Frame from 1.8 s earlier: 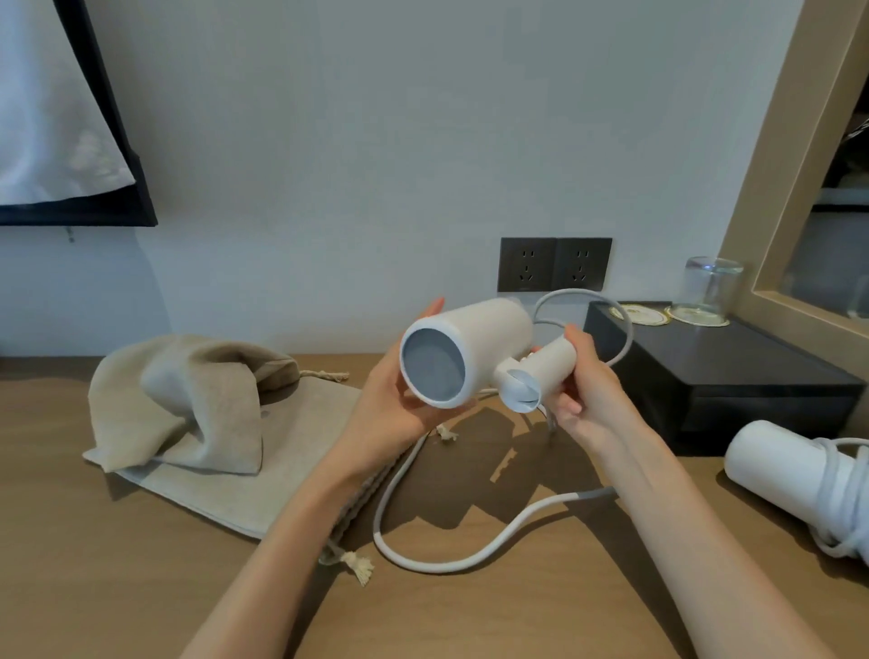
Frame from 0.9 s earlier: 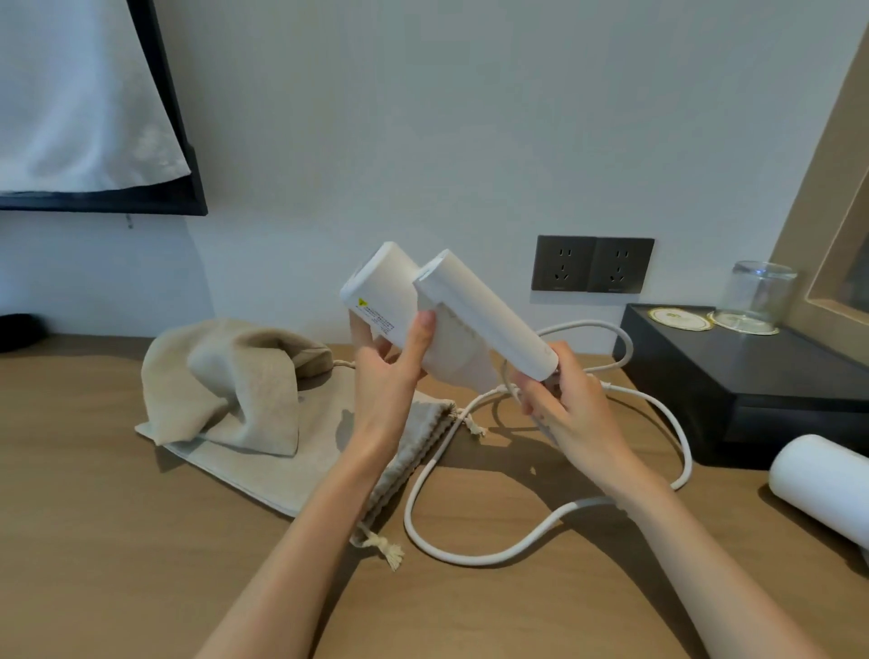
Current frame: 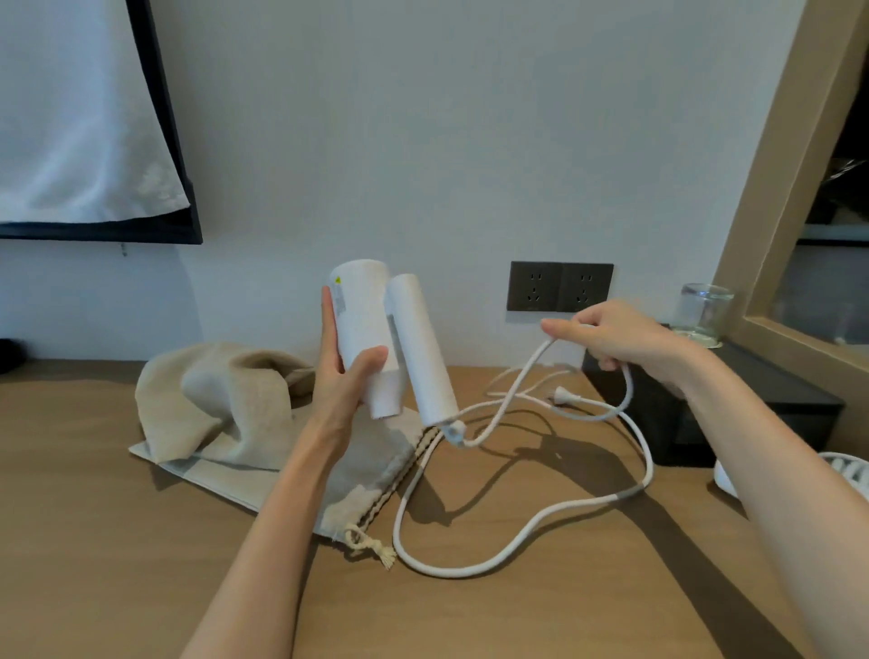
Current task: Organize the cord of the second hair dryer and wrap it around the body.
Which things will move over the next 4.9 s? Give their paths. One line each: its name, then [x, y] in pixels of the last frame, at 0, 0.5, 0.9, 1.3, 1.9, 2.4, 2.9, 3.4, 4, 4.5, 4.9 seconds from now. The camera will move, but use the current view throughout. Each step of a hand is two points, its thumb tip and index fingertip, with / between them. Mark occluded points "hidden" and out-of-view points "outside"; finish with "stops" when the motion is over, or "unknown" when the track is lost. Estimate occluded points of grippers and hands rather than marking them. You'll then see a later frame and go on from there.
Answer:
white folding hair dryer with cord: [388, 342] [451, 370] [384, 333] [401, 333] [439, 343] [470, 355] [459, 352] [444, 329] [457, 337] [446, 342] [421, 331]
left hand: [388, 352]/[330, 286] [456, 382]/[409, 290] [412, 344]/[307, 303] [426, 342]/[316, 316] [445, 355]/[370, 321] [470, 416]/[425, 316] [454, 406]/[401, 318] [442, 385]/[372, 296] [437, 392]/[383, 302] [426, 392]/[378, 303] [424, 387]/[350, 305]
right hand: [538, 319]/[569, 349] [501, 300]/[486, 322] [441, 353]/[413, 310] [423, 410]/[429, 342] [458, 406]/[464, 341] [524, 389]/[491, 347] [508, 389]/[481, 354] [552, 399]/[545, 404] [518, 320]/[524, 314] [524, 356]/[504, 375] [536, 369]/[581, 411]

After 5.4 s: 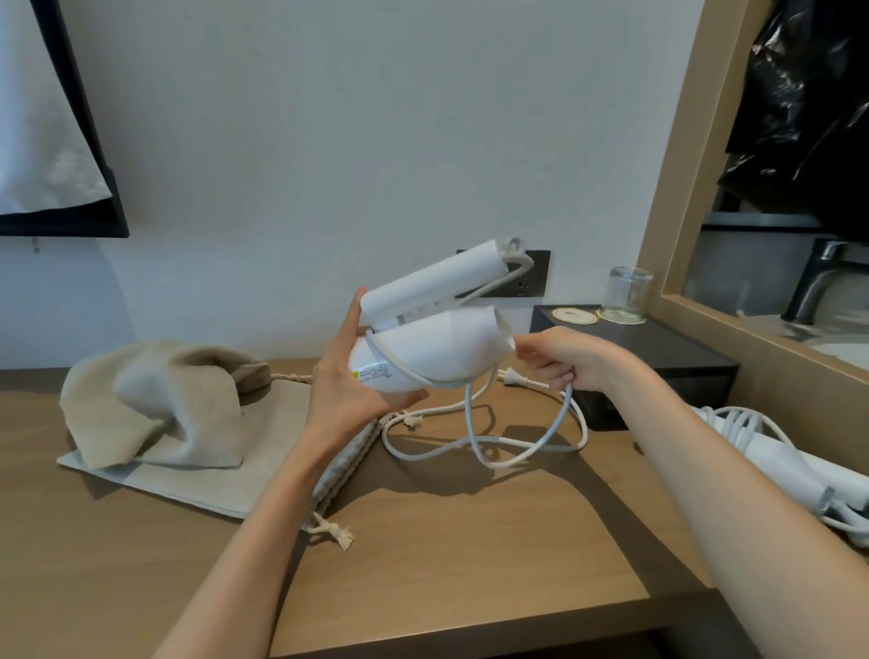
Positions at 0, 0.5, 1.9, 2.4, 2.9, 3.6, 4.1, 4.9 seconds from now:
white folding hair dryer with cord: [429, 329] [460, 373] [395, 348] [376, 316] [394, 303] [450, 346] [443, 368] [411, 360]
left hand: [429, 390]/[365, 285] [432, 413]/[411, 309] [358, 393]/[359, 308] [381, 366]/[316, 282] [404, 365]/[344, 284] [424, 395]/[400, 321] [375, 388]/[419, 349] [376, 404]/[400, 327]
right hand: [496, 342]/[526, 361] [517, 287]/[502, 316] [419, 288]/[402, 306] [416, 380]/[388, 339] [445, 360]/[429, 364] [510, 304]/[509, 302] [493, 288]/[482, 312] [423, 305]/[408, 323]

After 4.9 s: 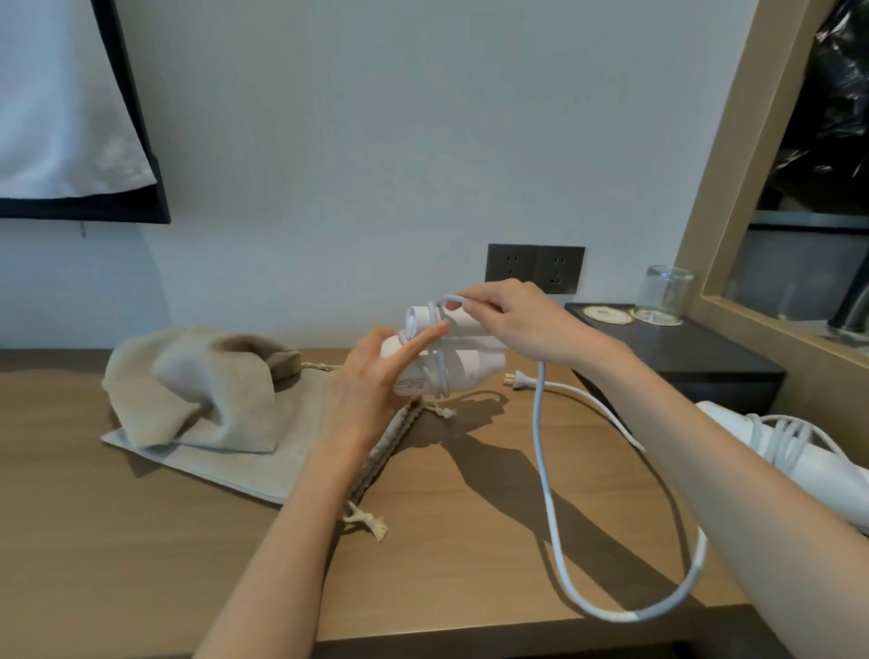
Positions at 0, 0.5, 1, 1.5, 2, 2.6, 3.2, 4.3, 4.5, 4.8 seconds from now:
white folding hair dryer with cord: [448, 353] [434, 344] [430, 319] [418, 307] [469, 346] [485, 374] [474, 368] [456, 355] [448, 339] [445, 326]
left hand: [410, 396]/[438, 319] [434, 387]/[415, 295] [424, 371]/[400, 286] [425, 367]/[378, 285] [442, 396]/[437, 322] [428, 377]/[471, 357] [406, 393]/[470, 342] [423, 393]/[427, 306] [443, 386]/[416, 295] [446, 382]/[421, 293]
right hand: [463, 298]/[446, 316] [449, 354]/[427, 296] [451, 361]/[430, 322] [493, 370]/[484, 373] [534, 342]/[530, 355] [534, 311]/[563, 343] [496, 276]/[492, 315] [474, 336]/[454, 336] [476, 354]/[447, 307] [492, 358]/[455, 302]

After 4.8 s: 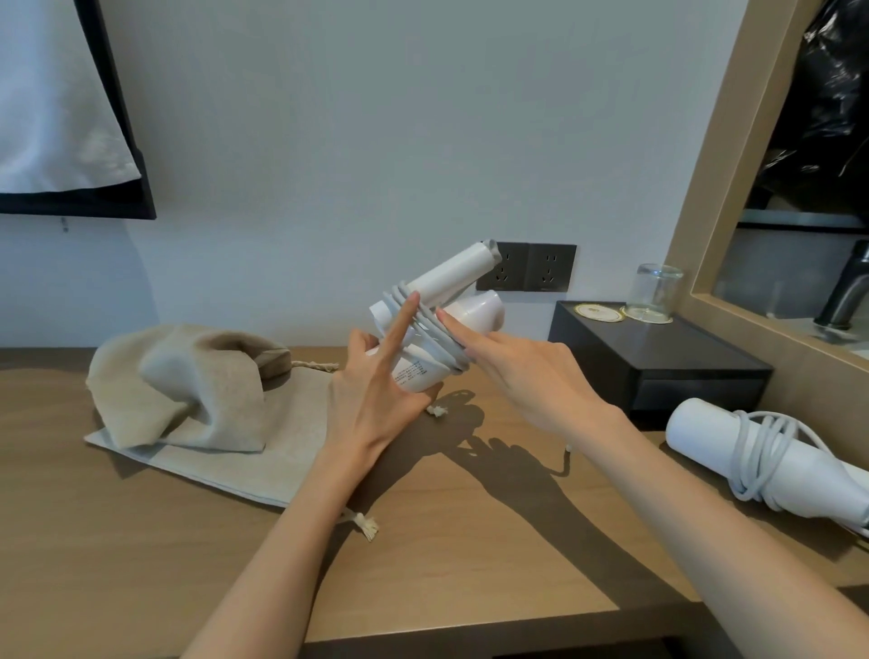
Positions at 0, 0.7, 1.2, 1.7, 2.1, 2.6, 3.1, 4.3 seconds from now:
white folding hair dryer with cord: [434, 323] [387, 299] [411, 297] [484, 373] [479, 371] [456, 364] [455, 400] [463, 393]
left hand: [436, 379]/[410, 290] [406, 353]/[347, 281] [430, 354]/[365, 282] [448, 403]/[467, 358] [418, 380]/[472, 353] [440, 411]/[445, 323] [441, 443]/[443, 338] [446, 425]/[462, 366]
right hand: [482, 355]/[444, 299] [514, 339]/[489, 314] [510, 311]/[516, 319] [528, 316]/[548, 334] [497, 300]/[516, 318] [476, 314]/[492, 339] [473, 368]/[455, 349] [521, 398]/[517, 409]

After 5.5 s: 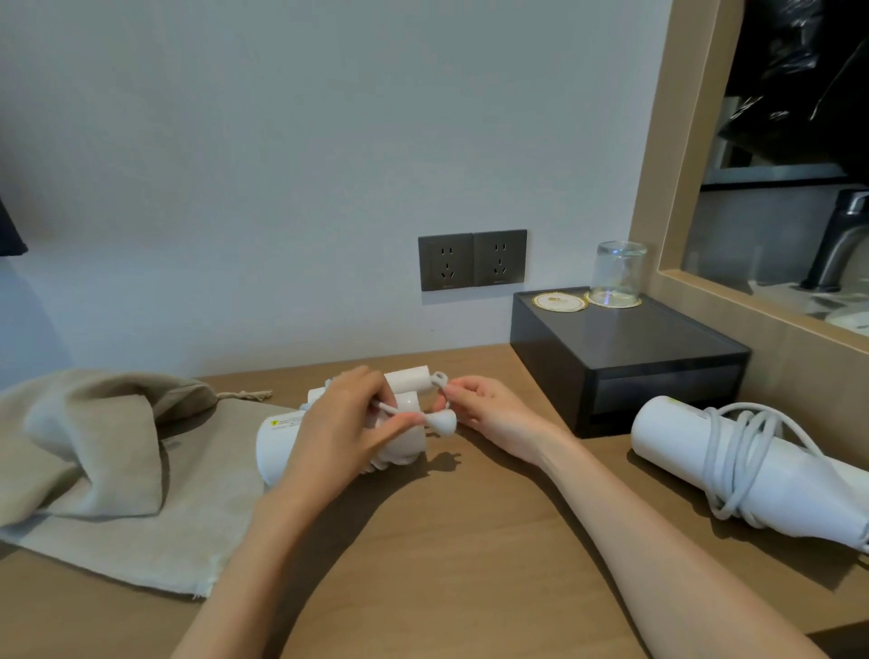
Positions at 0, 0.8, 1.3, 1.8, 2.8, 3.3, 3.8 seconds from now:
left hand: [425, 414]/[387, 416] [423, 374]/[408, 360] [410, 353]/[399, 349] [418, 352]/[410, 351] [396, 357]/[391, 358] [392, 352]/[375, 336] [341, 367]/[362, 354]
right hand: [443, 389]/[431, 403] [435, 352]/[435, 362] [425, 353]/[421, 346] [420, 368]/[414, 346] [423, 376]/[427, 359] stops

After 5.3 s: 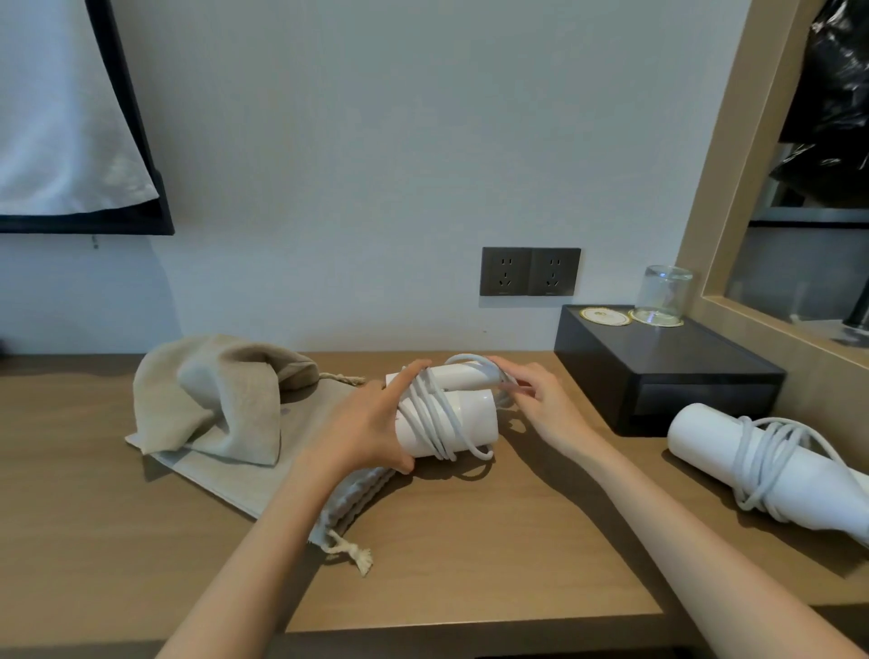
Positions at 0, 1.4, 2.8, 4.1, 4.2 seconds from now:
white folding hair dryer with cord: [437, 412] [434, 423] [430, 421] [505, 368] [509, 374]
left hand: [413, 464]/[431, 357] [401, 470]/[422, 373] [395, 445]/[360, 370] [398, 438]/[398, 442] [391, 447]/[394, 459]
right hand: [502, 385]/[482, 356] [550, 371]/[543, 359] [445, 464]/[440, 373] [498, 396]/[525, 358] [486, 402]/[507, 365]

